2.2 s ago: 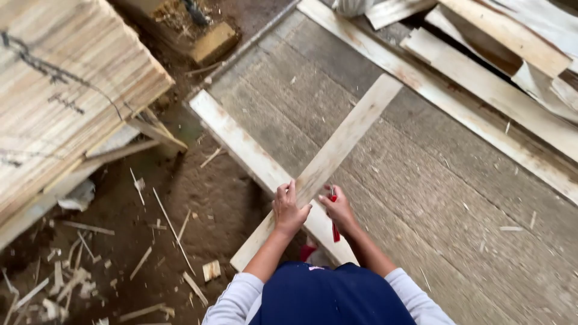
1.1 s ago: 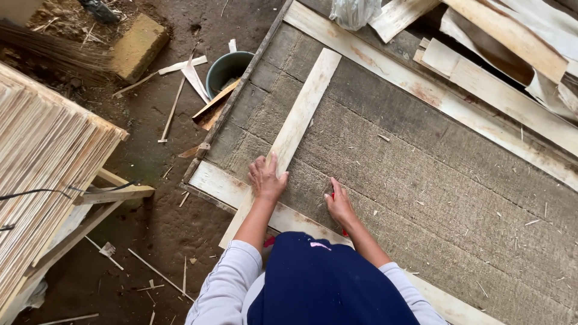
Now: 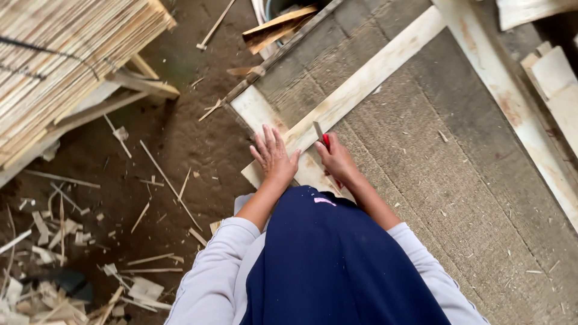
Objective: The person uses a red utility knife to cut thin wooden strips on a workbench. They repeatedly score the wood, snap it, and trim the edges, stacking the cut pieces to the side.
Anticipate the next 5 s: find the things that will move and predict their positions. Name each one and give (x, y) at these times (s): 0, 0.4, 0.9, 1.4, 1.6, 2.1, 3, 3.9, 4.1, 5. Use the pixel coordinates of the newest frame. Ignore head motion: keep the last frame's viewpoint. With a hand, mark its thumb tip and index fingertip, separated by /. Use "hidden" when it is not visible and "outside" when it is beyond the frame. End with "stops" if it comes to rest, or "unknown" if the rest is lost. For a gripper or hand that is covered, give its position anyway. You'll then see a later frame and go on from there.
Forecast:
long pale wooden strip: (348, 95) (347, 96) (348, 96) (348, 96) (348, 97) (346, 97) (347, 97) (347, 96) (347, 99) (358, 103)
red utility knife: (329, 149) (307, 149) (306, 146) (310, 151) (312, 155) (318, 161) (304, 144) (307, 147) (310, 152) (345, 172)
left hand: (300, 153)/(274, 131) (298, 157)/(276, 134) (299, 158)/(278, 134) (301, 157)/(277, 133) (301, 156)/(278, 133) (301, 157)/(278, 134) (300, 157)/(279, 133) (301, 157)/(279, 134) (301, 157)/(279, 134) (301, 153)/(290, 142)
right hand: (311, 144)/(320, 143) (298, 151)/(307, 149) (298, 150)/(307, 148) (308, 156)/(314, 154) (313, 161)/(319, 160) (314, 166)/(323, 168) (298, 149)/(308, 149) (305, 153)/(313, 151) (311, 158)/(318, 157) (338, 174)/(345, 172)

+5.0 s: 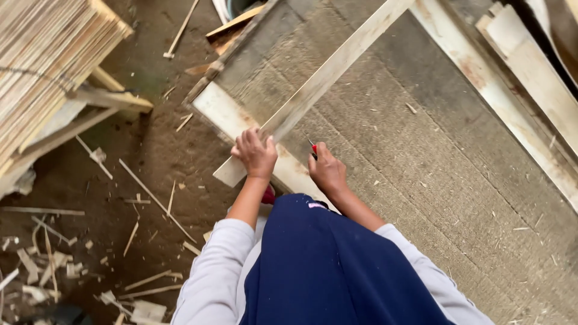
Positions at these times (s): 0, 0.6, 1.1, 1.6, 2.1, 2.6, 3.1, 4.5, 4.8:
long pale wooden strip: (321, 83) (419, 151) (424, 151) (424, 151) (425, 152) (420, 152) (432, 162) (465, 131) (463, 130)
red utility knife: (316, 153) (400, 175) (375, 152) (379, 141) (371, 167) hidden hidden (393, 189) (393, 189)
short pale wooden piece: hidden hidden hidden hidden hidden hidden hidden (375, 160) (430, 173)
left hand: (272, 141)/(259, 132) (369, 141)/(380, 114) (363, 146)/(371, 112) (367, 141)/(370, 112) (363, 144)/(373, 111) (357, 138)/(370, 124) (379, 141)/(383, 137) (407, 145)/(415, 147) (399, 148)/(408, 145)
right hand: (309, 156)/(317, 154) (402, 158)/(401, 161) (374, 136)/(375, 141) (378, 133)/(377, 137) (370, 153)/(368, 158) (389, 167)/(397, 168) (413, 156)/(412, 165) (395, 159)/(409, 156) (443, 191)/(448, 202)

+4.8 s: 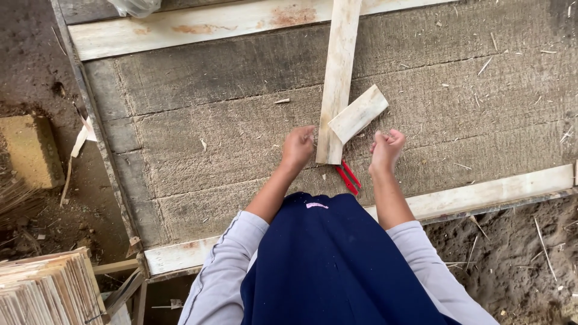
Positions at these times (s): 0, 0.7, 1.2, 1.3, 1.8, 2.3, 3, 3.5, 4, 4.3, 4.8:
long pale wooden strip: (340, 72) (336, 67) (258, 92) (237, 102) (158, 134) (138, 150) (131, 153) (126, 154) (120, 157) (121, 158) (127, 153)
left hand: (312, 139)/(316, 128) (312, 141)/(309, 126) (273, 151)/(258, 133) (263, 159)/(248, 142) (197, 185)/(181, 169) (178, 203)/(150, 185) (175, 201)/(145, 186) (167, 200)/(139, 185) (163, 199)/(136, 179) (160, 195)/(140, 178) (256, 180)/(243, 155)
right hand: (378, 133)/(393, 132) (336, 112)/(339, 105) (274, 140)/(274, 134) (265, 149)/(262, 139) (196, 173)/(193, 160) (168, 180)/(165, 153) (160, 182)/(153, 156) (155, 183)/(151, 155) (147, 172)/(140, 150) (147, 171)/(142, 153) (247, 161)/(239, 154)

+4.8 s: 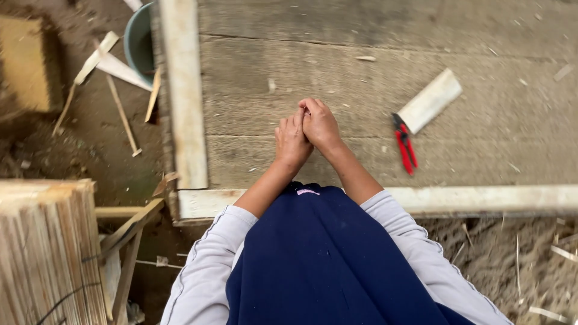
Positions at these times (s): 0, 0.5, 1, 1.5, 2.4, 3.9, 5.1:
red utility knife: (405, 144) (400, 135) (379, 124) (232, 105) (227, 95) (547, 171) outside
short pale wooden piece: (430, 100) (430, 100) (430, 100) (430, 100) (430, 100) (532, 151) outside
left hand: (309, 139)/(301, 109) (393, 155)/(394, 140) (373, 140)/(369, 116) (230, 140)/(211, 109) (225, 138)/(213, 108) (491, 159)/(487, 150) outside
right hand: (306, 115)/(300, 107) (395, 150)/(407, 141) (374, 135)/(378, 126) (237, 116)/(228, 91) (230, 108)/(231, 93) (521, 172)/(537, 168) outside

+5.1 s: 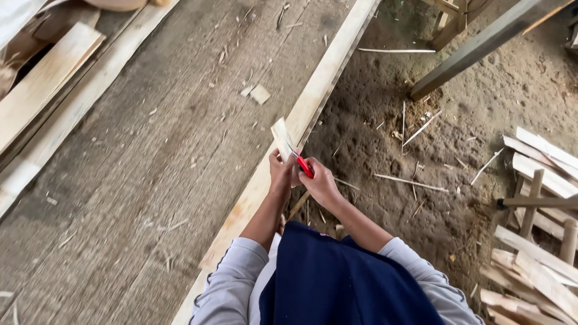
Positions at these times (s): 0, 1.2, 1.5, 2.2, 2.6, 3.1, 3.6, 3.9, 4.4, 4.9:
red utility knife: (304, 166) outside outside outside outside outside outside outside outside outside
short pale wooden piece: (284, 143) outside outside outside outside outside outside outside outside outside
left hand: (298, 147)/(282, 148) (364, 5)/outside outside outside outside outside outside outside outside outside
right hand: (301, 175)/(301, 168) outside outside outside outside outside outside outside outside outside

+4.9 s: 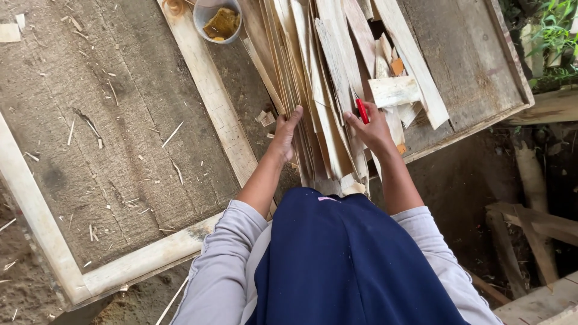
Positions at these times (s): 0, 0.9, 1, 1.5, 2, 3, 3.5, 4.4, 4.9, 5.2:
red utility knife: (362, 111) (312, 115) (282, 120) (184, 139) (209, 135) (308, 103) (306, 100) (184, 151) (122, 203) (148, 218)
bundle of thin wooden strips: (316, 81) (260, 100) (236, 104) (145, 122) (135, 110) (135, 110) (135, 110) (130, 125) (130, 134) (140, 145)
wide yellowish veneer piece: hidden hidden (297, 67) (297, 67) (297, 67) (284, 73) (277, 57) (152, 126) (144, 137) (144, 137)
left hand: (301, 106)/(286, 116) (249, 128)/(245, 107) (222, 138)/(218, 118) (136, 167)/(135, 156) (159, 160)/(159, 144) (301, 152)/(300, 135) (273, 135)/(260, 121) (162, 202)/(148, 184) (138, 217)/(135, 202) (127, 237)/(137, 231)
right hand: (343, 114)/(360, 104) (286, 128)/(311, 101) (258, 135)/(281, 105) (171, 157)/(193, 139) (204, 141)/(212, 138) (301, 115)/(314, 103) (295, 107)/(299, 102) (173, 159)/(182, 144) (116, 216)/(117, 206) (141, 232)/(144, 223)

